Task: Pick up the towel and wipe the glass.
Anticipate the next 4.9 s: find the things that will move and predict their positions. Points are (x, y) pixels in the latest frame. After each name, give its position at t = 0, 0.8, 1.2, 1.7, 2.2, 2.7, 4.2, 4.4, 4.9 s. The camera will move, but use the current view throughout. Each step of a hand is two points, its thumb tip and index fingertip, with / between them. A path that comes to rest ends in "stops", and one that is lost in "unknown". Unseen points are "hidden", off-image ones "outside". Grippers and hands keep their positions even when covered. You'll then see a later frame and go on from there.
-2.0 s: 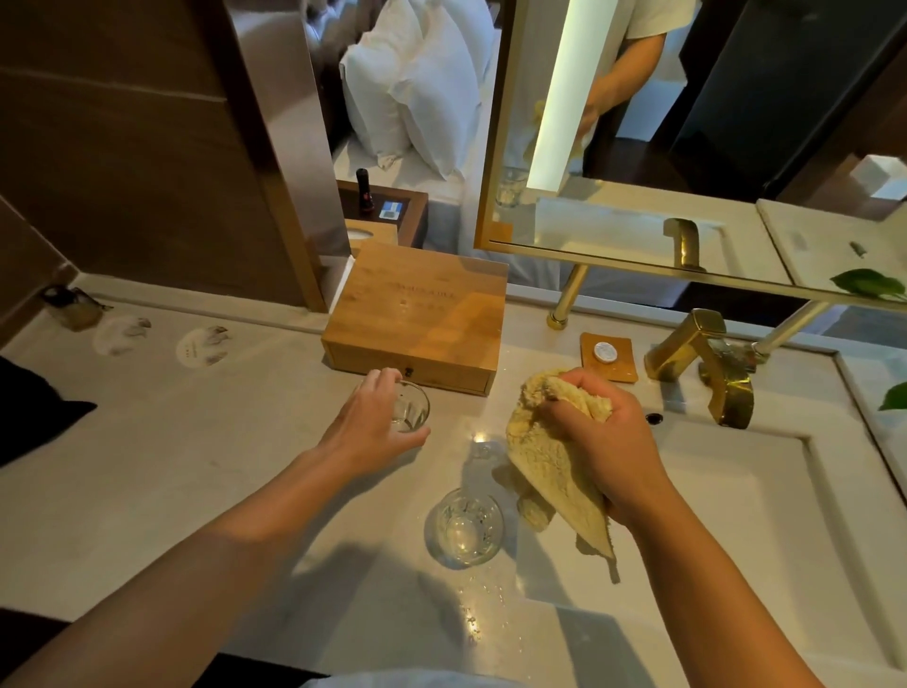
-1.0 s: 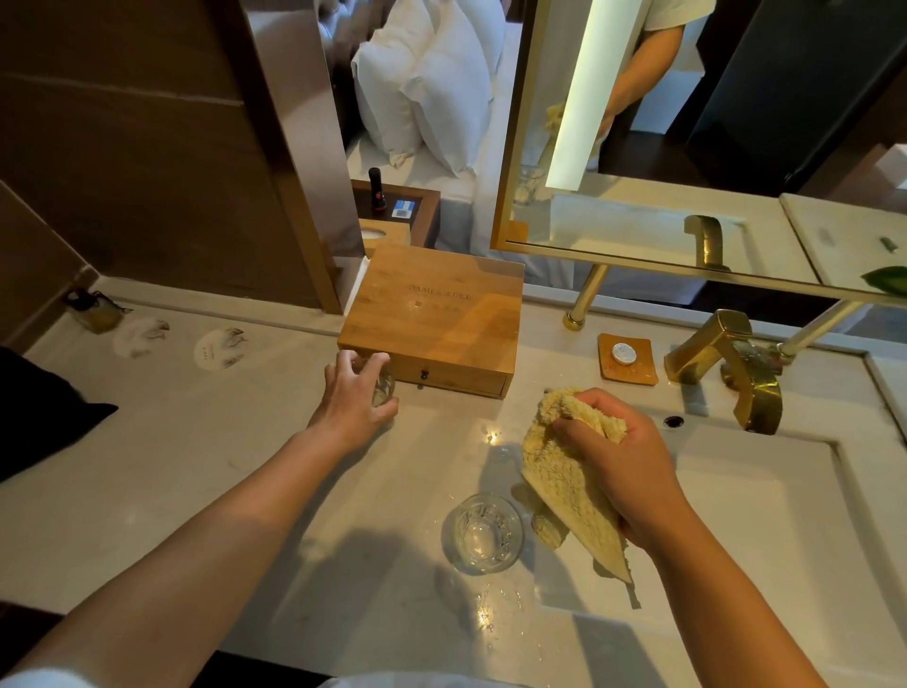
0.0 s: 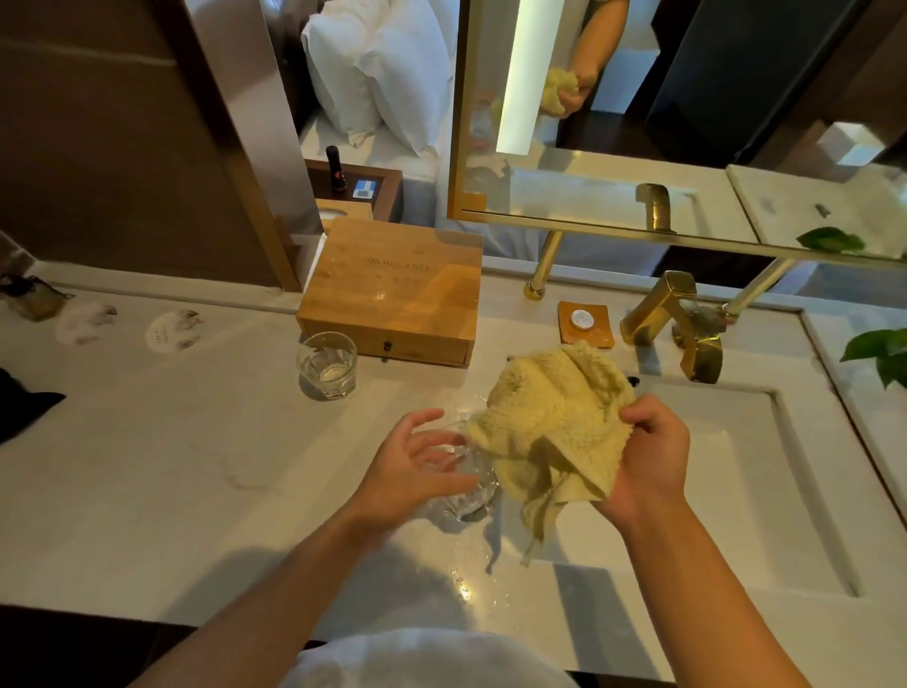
yellow towel: (556, 426) (499, 397) (517, 366) (464, 404) (581, 267) (486, 399) (479, 433) (481, 458) (546, 535)
clear drinking glass: (466, 479) (473, 385) (488, 388) (416, 394) (431, 408) (439, 418) (441, 446) (461, 448) (504, 435)
left hand: (475, 488)/(448, 416) (477, 313)/(500, 329) (479, 309)/(516, 331) (438, 320)/(453, 350) (433, 343)/(472, 359) (465, 344)/(480, 361) (451, 472)/(505, 484) (462, 502)/(486, 475) (467, 454)/(511, 380)
right hand: (615, 409)/(592, 371) (501, 304)/(477, 294) (504, 261)/(474, 276) (428, 426)/(437, 417) (596, 280)/(599, 198) (483, 440)/(444, 401) (472, 493)/(444, 423) (511, 487)/(453, 470) (481, 521)/(464, 456)

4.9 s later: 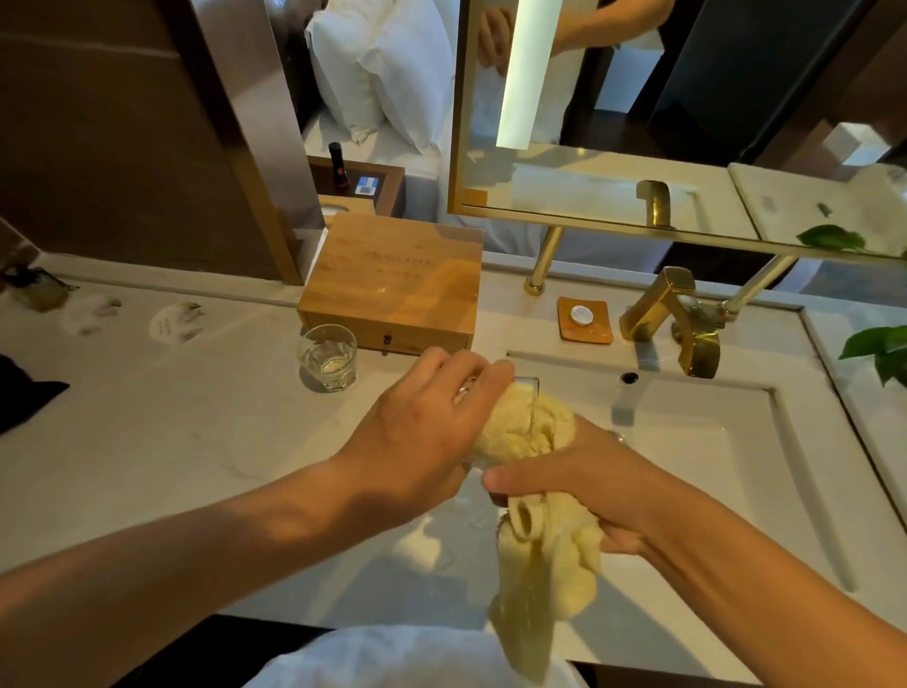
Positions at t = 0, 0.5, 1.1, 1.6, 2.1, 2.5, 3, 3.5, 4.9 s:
yellow towel: (539, 518) (536, 498) (490, 369) (479, 431) (494, 470) (500, 474) (499, 462) (505, 463) (502, 479)
clear drinking glass: (499, 421) (490, 417) (478, 404) (476, 422) (484, 443) (493, 439) (496, 431) (495, 431) (468, 430)
left hand: (463, 443)/(507, 369) (497, 445)/(503, 368) (498, 450)/(503, 389) (484, 476)/(502, 396) (480, 491)/(501, 401) (477, 460)/(512, 387) (471, 451)/(508, 382) (464, 453)/(502, 383) (473, 439)/(481, 390)
right hand: (476, 504)/(460, 441) (484, 491)/(466, 428) (524, 440)/(492, 412) (512, 507)/(484, 484) (495, 490)/(490, 481) (492, 492)/(480, 467) (488, 483)/(486, 460) (487, 479)/(485, 452) (500, 447)/(463, 418)

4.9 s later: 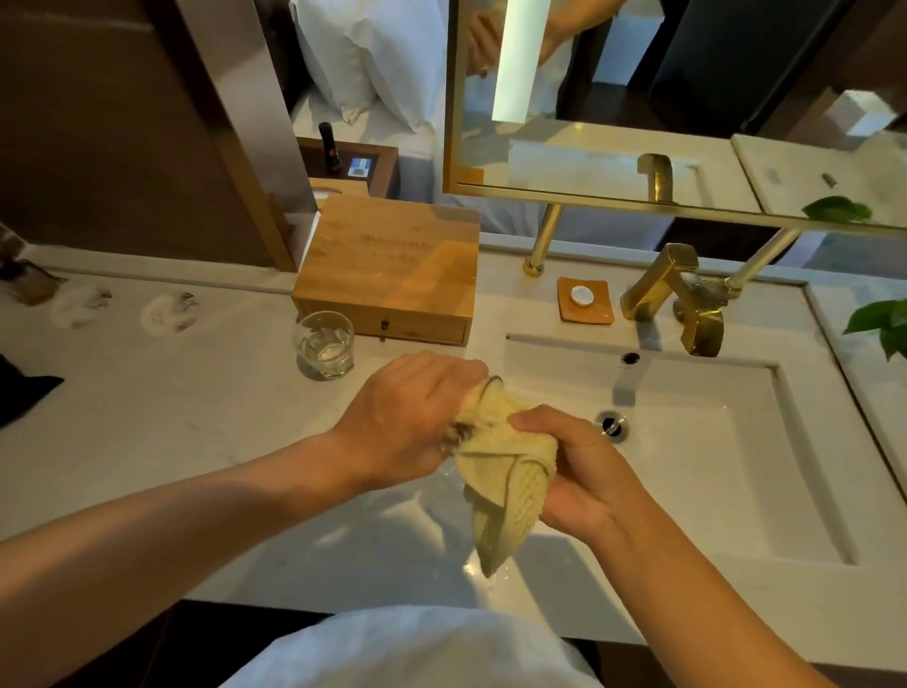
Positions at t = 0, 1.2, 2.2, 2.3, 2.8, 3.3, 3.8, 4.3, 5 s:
yellow towel: (505, 465) (468, 397) (475, 429) (495, 432) (481, 497) (506, 387) (517, 457) (493, 513) (518, 425)
clear drinking glass: (469, 416) (437, 358) (468, 408) (466, 408) (520, 416) (475, 410) (496, 396) (510, 438) (431, 379)
left hand: (474, 425)/(482, 375) (493, 354)/(466, 329) (502, 337)/(466, 345) (501, 315)/(478, 354) (537, 409)/(534, 362) (484, 384)/(509, 402) (519, 379)/(503, 382) (496, 428)/(502, 392) (427, 339)/(438, 374)
right hand: (502, 433)/(463, 404) (488, 339)/(481, 298) (505, 347)/(477, 346) (491, 344)/(473, 361) (489, 372)/(493, 380) (487, 392)/(480, 370) (504, 360)/(494, 390) (462, 398)/(475, 401) (517, 359)/(508, 365)

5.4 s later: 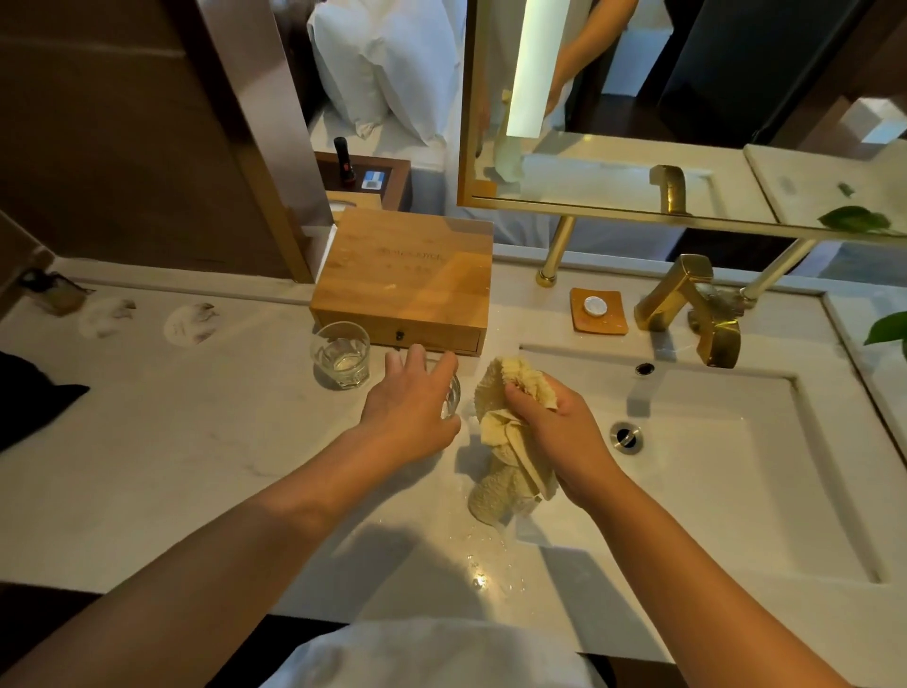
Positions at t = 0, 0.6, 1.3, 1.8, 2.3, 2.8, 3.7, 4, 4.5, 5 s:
yellow towel: (510, 437) (516, 444) (516, 405) (472, 405) (486, 334) (488, 344) (397, 364) (425, 316) (381, 179) (397, 244)
clear drinking glass: (437, 393) (415, 361) stops
left hand: (459, 411)/(450, 370) (429, 380)/(434, 348) (491, 416)/(473, 401) (380, 406)/(391, 389) (359, 339)/(355, 339) (461, 258)/(478, 295) (378, 336)/(398, 313) (360, 289)/(377, 279) (325, 121)/(342, 104) (364, 274)/(366, 252)
right hand: (508, 382)/(498, 383) (514, 383)/(505, 391) (530, 362)/(514, 376) (572, 335)/(550, 335) (600, 254)/(590, 275) (498, 268)/(497, 299) (468, 367)/(473, 344) (467, 286)/(471, 251) (428, 135)/(420, 121) (410, 265)/(412, 239)

